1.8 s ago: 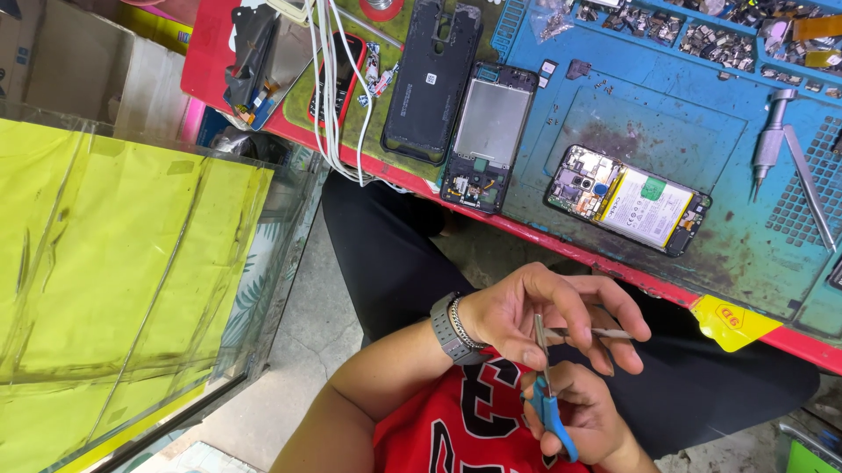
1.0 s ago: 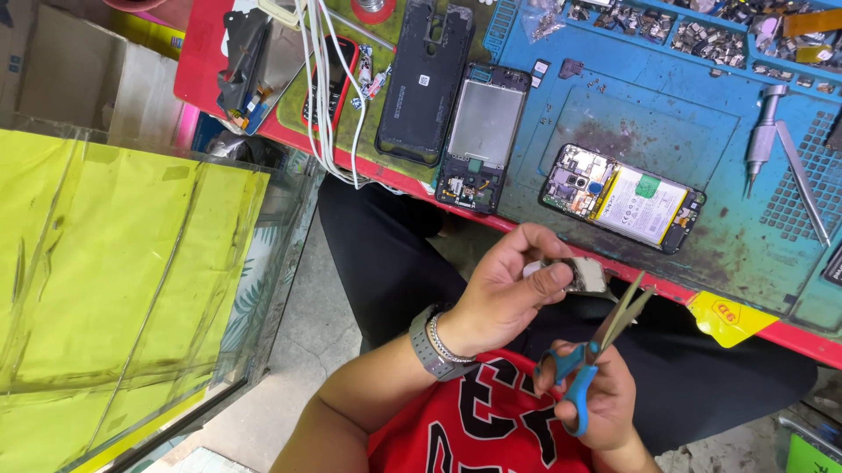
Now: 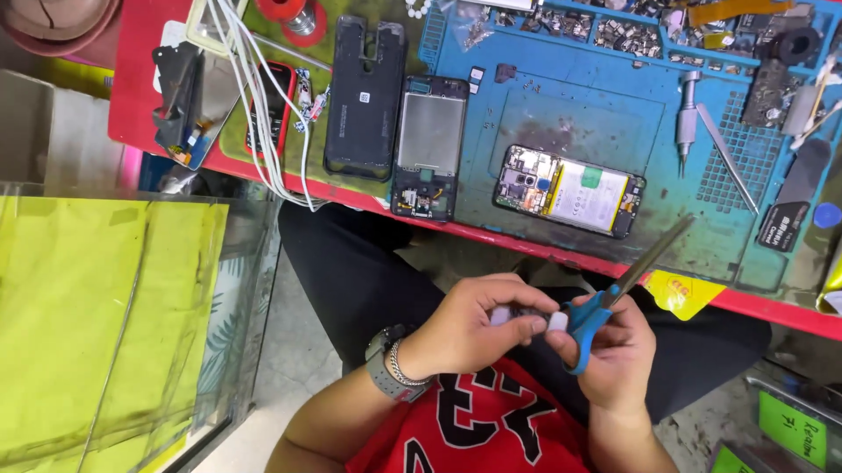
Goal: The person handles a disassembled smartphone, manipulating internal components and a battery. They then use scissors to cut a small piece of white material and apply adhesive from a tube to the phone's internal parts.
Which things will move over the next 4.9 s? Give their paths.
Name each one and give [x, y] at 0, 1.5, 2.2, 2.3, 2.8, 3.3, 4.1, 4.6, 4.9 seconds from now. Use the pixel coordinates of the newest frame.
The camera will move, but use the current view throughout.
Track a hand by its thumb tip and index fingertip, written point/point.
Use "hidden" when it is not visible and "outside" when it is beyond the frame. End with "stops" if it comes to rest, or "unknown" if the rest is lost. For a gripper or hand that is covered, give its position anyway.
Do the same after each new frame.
blue-handled scissors: [608, 300] [535, 344] stops
white printed card strip: [529, 318] [499, 295] [498, 295] [497, 295] [504, 303] stops
left hand: [540, 320]/[555, 309] [515, 292]/[518, 269] [514, 292]/[519, 270] [514, 292]/[520, 272] [521, 297]/[531, 284] stops
right hand: [554, 337]/[586, 306] [517, 399]/[526, 351] [515, 397]/[523, 350] [515, 398]/[524, 350] [523, 402]/[528, 348] [520, 397]/[530, 347] [518, 396]/[528, 346] stops

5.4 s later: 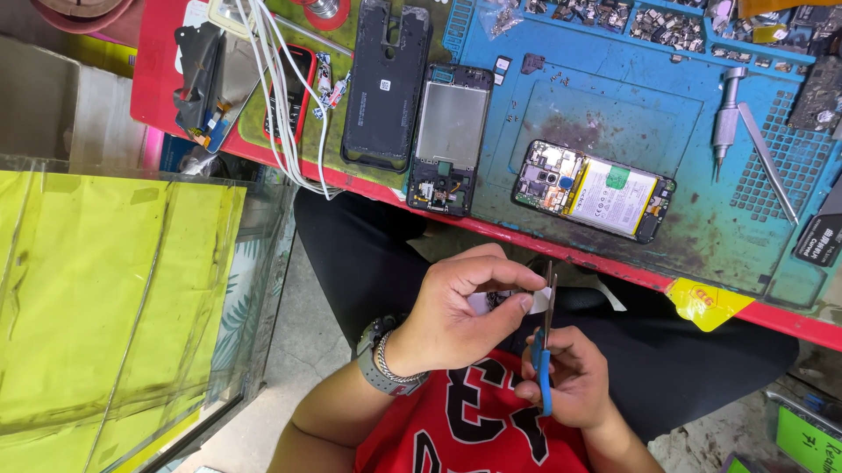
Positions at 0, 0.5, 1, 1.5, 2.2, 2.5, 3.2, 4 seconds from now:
blue-handled scissors: [545, 342] [544, 340] [544, 339] [543, 341] [541, 335] [542, 317] [563, 306] [718, 324]
white printed card strip: [510, 301] [510, 300] [510, 298] [509, 296] [517, 290] [519, 272] [522, 258] [602, 309]
left hand: [530, 293]/[540, 285] [530, 294]/[539, 285] [533, 294]/[543, 280] [534, 299]/[528, 293] [533, 288]/[510, 294] [535, 265]/[517, 272] [530, 241]/[516, 251] [567, 290]/[560, 282]
right hand: [519, 393]/[533, 348] [518, 390]/[535, 349] [518, 386]/[536, 349] [519, 391]/[535, 351] [520, 384]/[535, 348] [523, 367]/[537, 335] [562, 369]/[558, 318] [617, 313]/[663, 308]

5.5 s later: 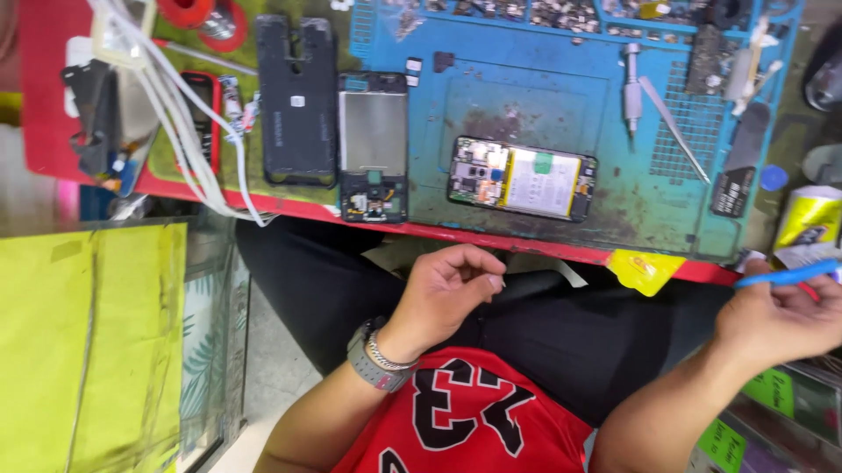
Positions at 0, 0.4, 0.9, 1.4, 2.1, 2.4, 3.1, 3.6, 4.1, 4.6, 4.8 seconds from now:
blue-handled scissors: [818, 269] [746, 299] [510, 337] [508, 332] [516, 339] [517, 341] [519, 345] [519, 345] [527, 368] [518, 377] [519, 377]
small white card piece: [501, 282] [486, 295] [493, 299] [497, 296] [505, 305] [511, 305] [519, 312] [522, 314] [472, 315] [462, 329] [464, 329]
left hand: [499, 279]/[502, 271] [485, 291]/[483, 283] [483, 296]/[469, 305] [489, 296]/[474, 305] [504, 314]/[505, 299] [505, 315]/[505, 304] [515, 321]/[511, 312] [515, 323]/[513, 313] [468, 315]/[474, 301] [457, 329]/[465, 320] [458, 328]/[465, 323]
right hand: [755, 260]/[801, 274] [697, 280]/[740, 291] [495, 395]/[502, 352] [489, 385]/[500, 347] [495, 395]/[502, 353] [496, 397]/[501, 348] [498, 400]/[503, 354] [496, 396]/[500, 353] [553, 430]/[535, 371] [540, 433]/[518, 386] [537, 434]/[518, 387]

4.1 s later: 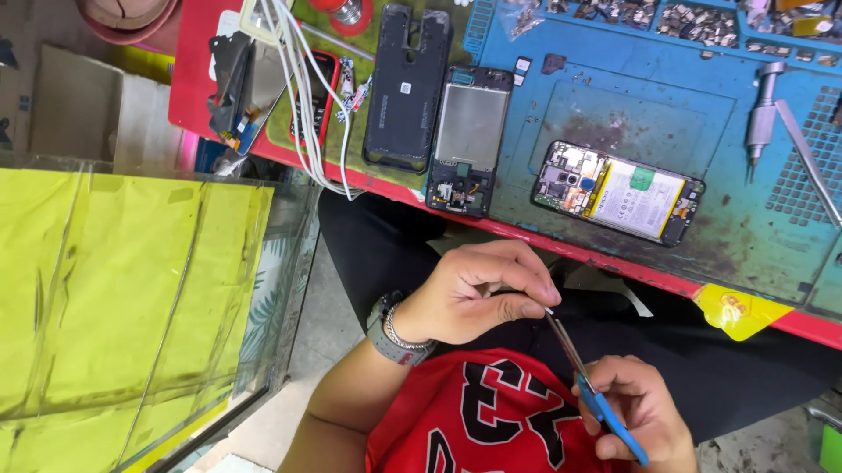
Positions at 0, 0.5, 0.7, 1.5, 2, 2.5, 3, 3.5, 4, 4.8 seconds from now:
blue-handled scissors: [584, 381] [574, 387] [575, 388] [570, 386] [571, 381] [571, 387] [560, 377] [560, 376] [568, 377] [574, 367]
small white card piece: [547, 311] [534, 323] [536, 324] [539, 319] [556, 323] [548, 328] [540, 311] [532, 304] [539, 305] [572, 318]
left hand: [542, 311]/[553, 298] [529, 322]/[538, 315] [531, 322]/[538, 318] [537, 325]/[547, 320] [551, 319]/[558, 316] [548, 335]/[552, 329] [536, 309]/[537, 304] [527, 304]/[530, 295] [529, 299]/[538, 296] [560, 317]/[569, 312]
right hand: [604, 449]/[592, 387] [590, 449]/[572, 398] [586, 449]/[571, 399] [579, 453]/[563, 399] [572, 448]/[558, 389] [583, 455]/[554, 400] [557, 441]/[554, 385] [559, 441]/[554, 390] [573, 443]/[559, 393] [561, 425]/[560, 376]

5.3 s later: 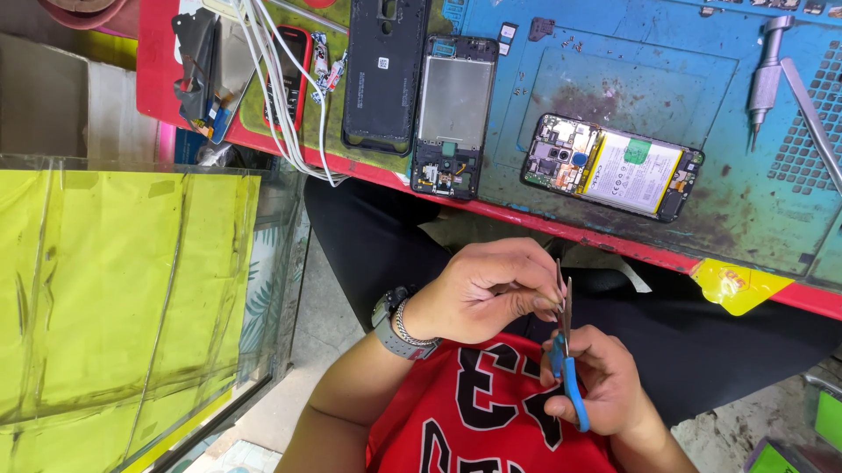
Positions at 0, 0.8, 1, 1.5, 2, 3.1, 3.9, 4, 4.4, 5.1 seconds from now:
left hand: [549, 303]/[556, 300] [555, 306]/[548, 304] [550, 311]/[541, 301] [539, 302]/[524, 297] [547, 307]/[530, 306] [543, 303]/[540, 289] [543, 299]/[526, 267] [543, 297]/[527, 265] [546, 307]/[536, 267] [549, 316]/[539, 275]
right hand: [549, 406]/[552, 352] [547, 410]/[547, 354] [549, 415]/[547, 363] [545, 415]/[543, 367] [543, 412]/[545, 365] [552, 414]/[542, 364] [554, 417]/[542, 365] [555, 418]/[540, 363] [560, 421]/[545, 363] [562, 428]/[556, 362]

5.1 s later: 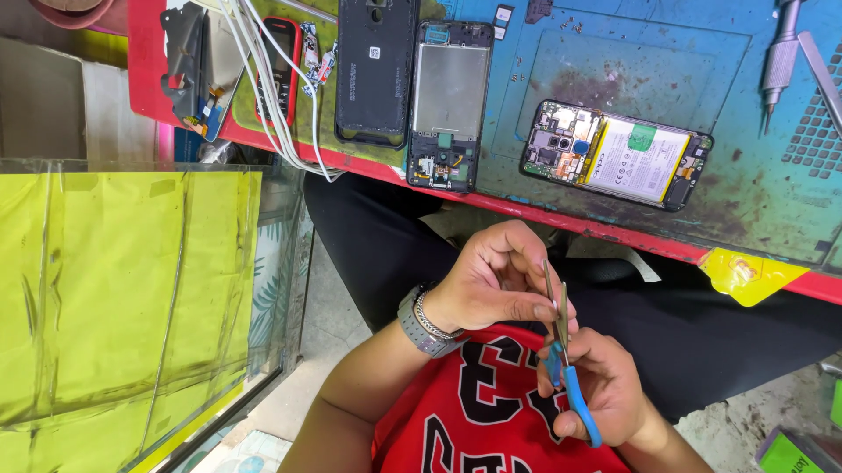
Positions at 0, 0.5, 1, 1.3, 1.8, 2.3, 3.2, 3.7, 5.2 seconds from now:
left hand: [549, 313]/[538, 272] [548, 316]/[535, 276] [544, 317]/[534, 276] [545, 320]/[537, 279] [541, 321]/[539, 279] [545, 314]/[554, 284] [546, 312]/[555, 282] [548, 314]/[556, 281] [549, 319]/[555, 289]

